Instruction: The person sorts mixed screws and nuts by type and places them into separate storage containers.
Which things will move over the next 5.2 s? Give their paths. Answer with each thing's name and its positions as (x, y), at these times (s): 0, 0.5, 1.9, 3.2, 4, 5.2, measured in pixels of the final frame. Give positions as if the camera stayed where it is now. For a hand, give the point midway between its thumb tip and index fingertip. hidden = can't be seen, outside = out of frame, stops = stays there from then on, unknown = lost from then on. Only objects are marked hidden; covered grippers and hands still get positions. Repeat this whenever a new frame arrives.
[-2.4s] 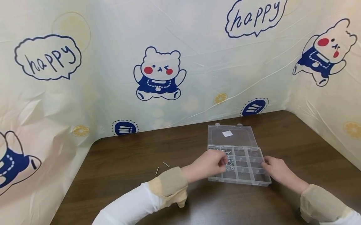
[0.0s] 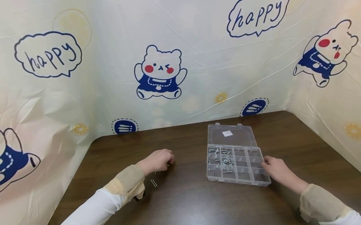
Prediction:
silver screw: hidden (168, 166) (202, 165) (225, 165) (229, 176) (229, 176)
left hand: (162, 165) (159, 168) (195, 167) (218, 164) (190, 164) (152, 167)

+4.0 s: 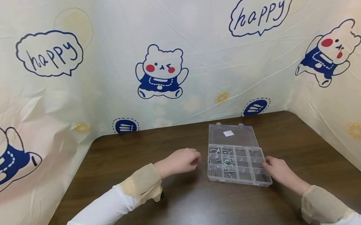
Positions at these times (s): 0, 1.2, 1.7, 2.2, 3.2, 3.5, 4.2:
silver screw: hidden (157, 171) (161, 170) (166, 168) (198, 167) hidden hidden
left hand: (191, 164) (153, 167) (152, 169) (159, 169) (191, 166) (201, 165) (221, 168)

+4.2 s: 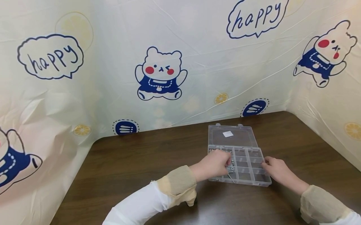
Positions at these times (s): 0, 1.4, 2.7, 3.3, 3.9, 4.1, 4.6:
left hand: (221, 168) (187, 175) (150, 183) (150, 184) (160, 184) (165, 183) (179, 179)

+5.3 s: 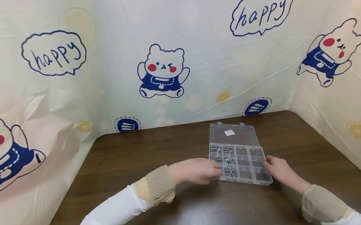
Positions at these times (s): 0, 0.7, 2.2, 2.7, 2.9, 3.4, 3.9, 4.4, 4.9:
left hand: (206, 178) (226, 172) (174, 173) (152, 182) (146, 188) (135, 195) (140, 192) (166, 183) (194, 172)

